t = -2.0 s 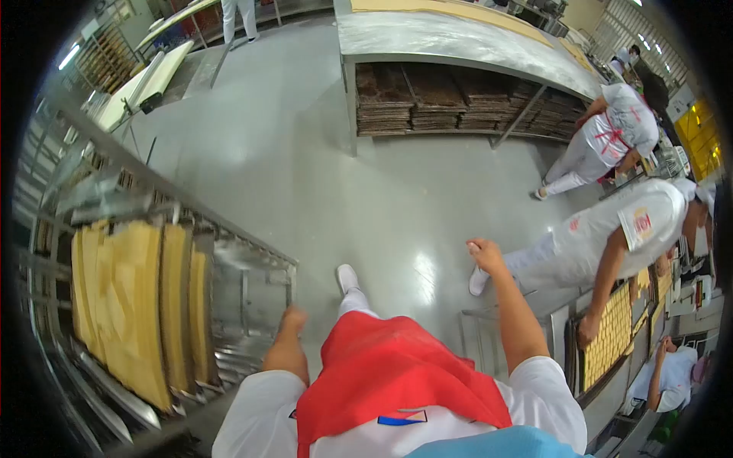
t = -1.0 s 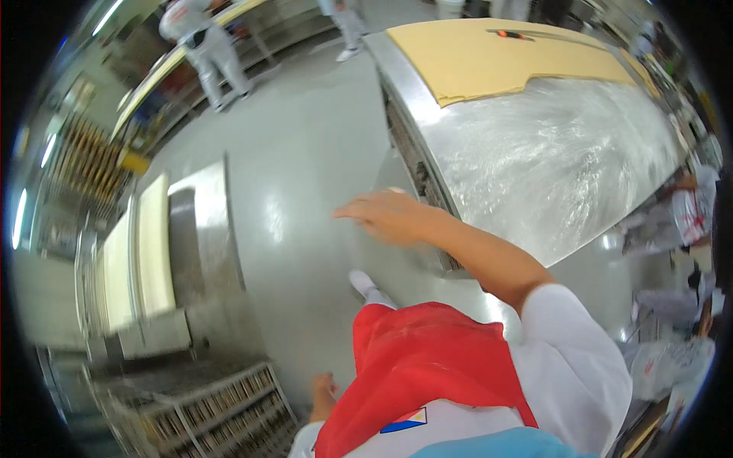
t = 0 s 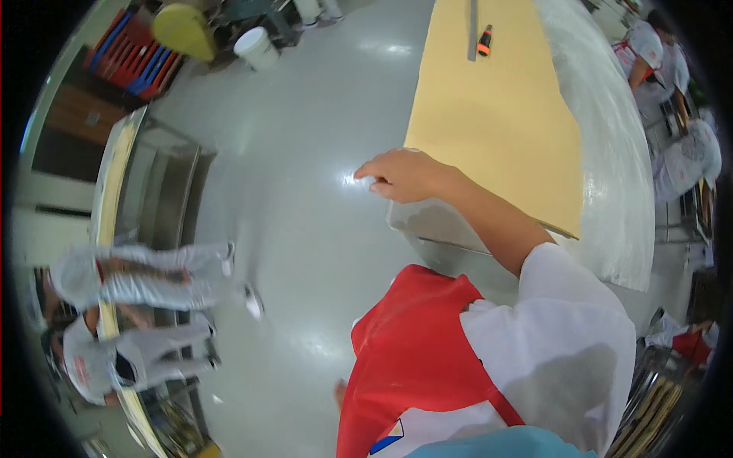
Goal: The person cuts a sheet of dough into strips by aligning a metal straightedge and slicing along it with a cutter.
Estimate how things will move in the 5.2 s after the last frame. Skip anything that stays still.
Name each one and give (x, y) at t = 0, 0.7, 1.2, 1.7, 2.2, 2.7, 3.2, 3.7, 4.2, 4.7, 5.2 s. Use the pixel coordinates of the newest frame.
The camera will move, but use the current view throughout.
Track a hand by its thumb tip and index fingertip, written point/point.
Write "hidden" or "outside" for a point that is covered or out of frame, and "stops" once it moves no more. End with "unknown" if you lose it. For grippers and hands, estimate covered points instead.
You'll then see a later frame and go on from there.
black and orange utility cutter: (486, 41) (486, 41) (491, 36) (496, 46) (470, 12) (463, 9) (458, 6) (466, 10) stops
long metal straightedge: (473, 14) (473, 14) (473, 14) (473, 14) (473, 14) (464, 1) outside outside (466, 6) stops
left hand: (346, 376)/(339, 370) (213, 125)/(213, 124) (268, 114)/(271, 115) (340, 3)/(342, 4) outside outside outside stops
right hand: (380, 179)/(366, 169) (451, 45)/(459, 43) (480, 27)/(488, 29) (490, 25)/(499, 32) (466, 6)/(471, 8) (461, 2)/(468, 2) (456, 0)/outside (463, 4)/(469, 2) (465, 8)/(470, 7) stops

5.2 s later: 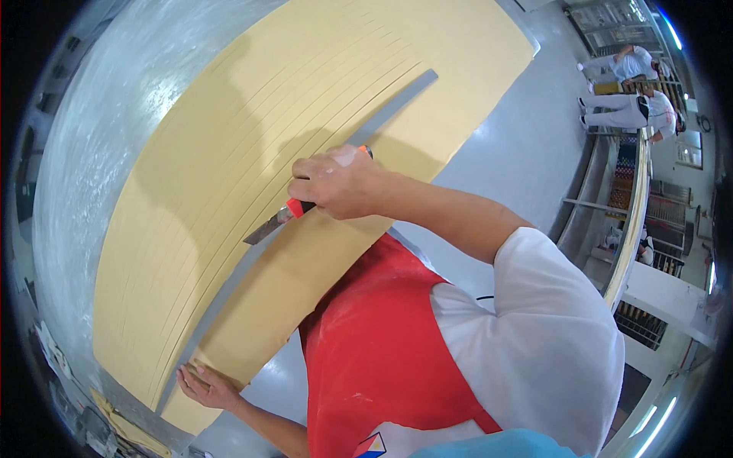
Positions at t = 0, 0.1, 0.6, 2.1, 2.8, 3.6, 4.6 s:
black and orange utility cutter: (297, 206) (297, 207) (297, 205) (288, 95) (149, 408) (149, 417) (192, 310)
long metal straightedge: (263, 245) (264, 245) (263, 243) (208, 303) (167, 364) stops
left hand: (196, 368)/(181, 366) (196, 368)/(181, 367) (197, 367)/(181, 365) (196, 334)/(180, 361) (182, 341)/(172, 361) (186, 345)/(172, 362) (194, 336)/(176, 363)
right hand: (310, 202)/(311, 191) (310, 201)/(311, 192) (319, 194)/(309, 191) (287, 111)/(265, 90) (150, 402)/(143, 404) (145, 413)/(148, 410) (200, 293)/(188, 309)

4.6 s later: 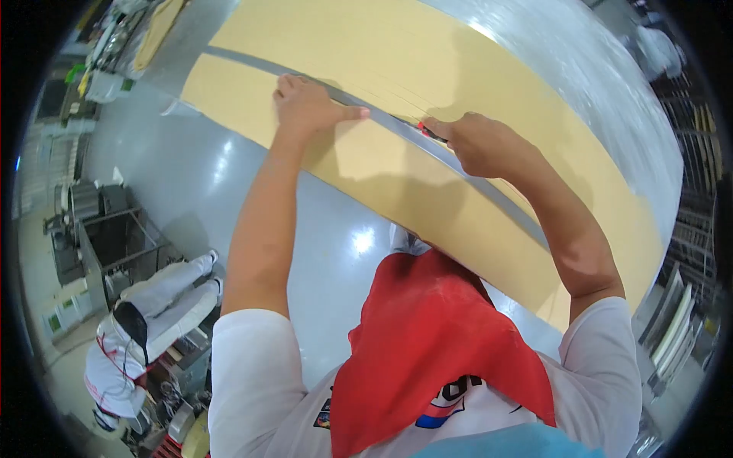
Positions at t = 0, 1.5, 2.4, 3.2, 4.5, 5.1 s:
black and orange utility cutter: (429, 132) (639, 350) (606, 298) (562, 255) (559, 294) (545, 330)
long metal straightedge: (384, 119) (384, 119) (446, 159) (384, 121) (381, 144) (423, 214)
left hand: (362, 117)/(308, 87) (575, 285)/(555, 252) (511, 218)/(474, 171) (364, 123)/(356, 101) (355, 154)/(327, 113) (340, 183)/(300, 143)
right hand: (458, 147)/(425, 125) (646, 361)/(642, 349) (608, 311)/(611, 299) (566, 269)/(571, 253) (564, 310)/(568, 293) (555, 343)/(560, 337)

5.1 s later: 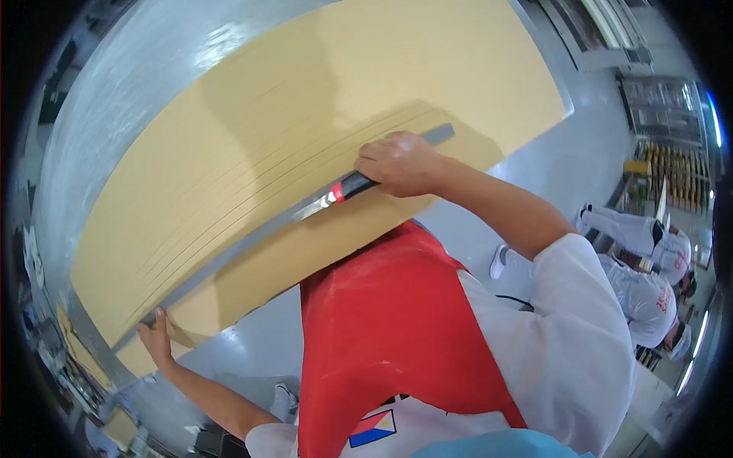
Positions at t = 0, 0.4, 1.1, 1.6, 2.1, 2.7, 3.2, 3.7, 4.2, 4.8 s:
black and orange utility cutter: (341, 191) (317, 162) (317, 158) (240, 152) (98, 311) (96, 326) (100, 315) (133, 263) (171, 223) (260, 151)
long metal straightedge: (275, 223) (263, 217) (261, 218) (166, 236) stops
left hand: (160, 308)/(141, 313) (149, 285)/(132, 297) (152, 277)/(138, 289) (153, 276)/(141, 295) (142, 276)/(125, 291) (139, 273)/(127, 288) (139, 273)/(123, 290) (152, 272)/(128, 287) (164, 256)/(148, 272) (216, 219)/(193, 230)
right hand: (379, 177)/(372, 169) (353, 145)/(348, 140) (354, 145)/(339, 135) (257, 159)/(248, 151) (103, 305)/(97, 306) (95, 321)/(95, 321) (99, 308)/(103, 309) (146, 252)/(137, 257) (191, 202)/(175, 216) (296, 127)/(264, 147)

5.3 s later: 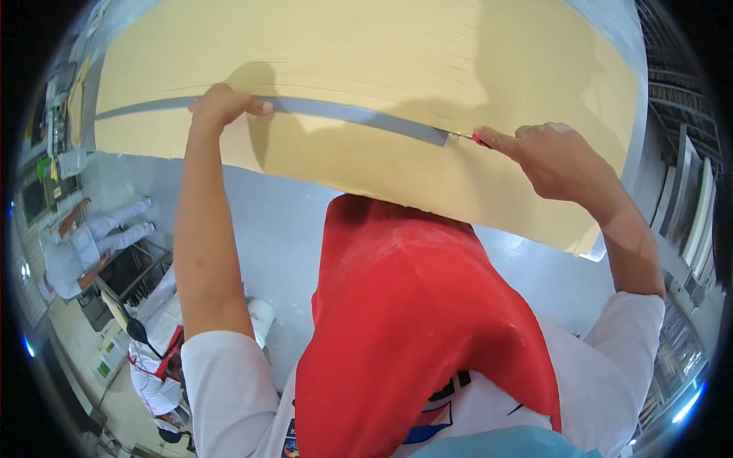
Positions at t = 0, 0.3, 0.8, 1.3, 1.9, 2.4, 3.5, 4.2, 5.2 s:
black and orange utility cutter: (481, 140) (480, 140) (410, 117) (315, 97) (317, 99) (320, 100) (275, 107) (258, 98) (269, 105)
long metal straightedge: (275, 104) (275, 104) (265, 92) (203, 82) (207, 93) (206, 90) (270, 105) (261, 107) (255, 112)
left hand: (269, 109)/(251, 94) (266, 111)/(249, 96) (263, 110)/(218, 92) (145, 109)/(139, 98) (136, 117)/(131, 108) (137, 115)/(133, 106) (130, 106)/(121, 103) (124, 104)/(118, 100) (147, 105)/(130, 103)
right hand: (533, 156)/(484, 132) (533, 159)/(486, 133) (444, 136)/(415, 108) (324, 111)/(316, 94) (322, 110)/(316, 96) (325, 111)/(318, 95) (310, 119)/(309, 105) (292, 106)/(292, 95) (306, 112)/(301, 101)

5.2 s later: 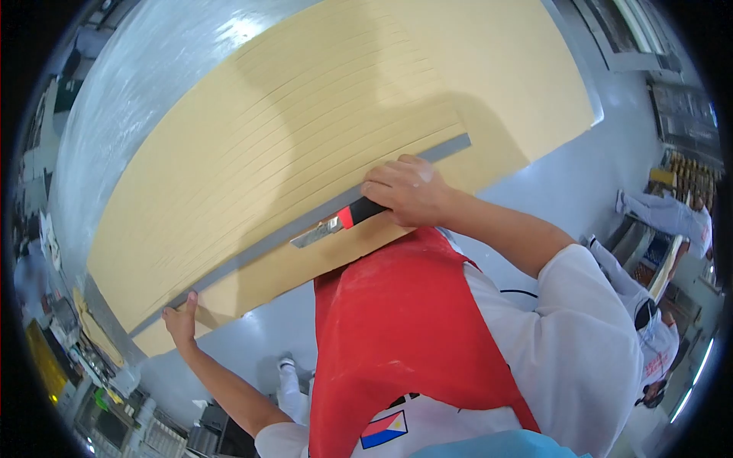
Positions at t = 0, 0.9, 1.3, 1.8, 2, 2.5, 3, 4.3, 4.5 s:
black and orange utility cutter: (348, 215) (163, 277) (133, 326) (134, 334) (134, 339) (152, 320) (246, 295) (520, 162) (529, 158)
long metal straightedge: (286, 232) (200, 246) stops
left hand: (191, 293)/(168, 302) (215, 288)/(184, 304) (207, 296)/(183, 304) (207, 292)/(183, 298) (207, 293)/(183, 299) (212, 287)/(181, 303) (226, 307)/(200, 321) (362, 239)/(318, 263) (359, 240)/(314, 260)
right hand: (383, 200)/(375, 194) (176, 269)/(157, 272) (137, 321)/(128, 322) (134, 329)/(134, 329) (133, 333)/(136, 331) (155, 314)/(156, 312) (275, 288)/(248, 290) (552, 151)/(520, 158) (563, 145)/(529, 153)

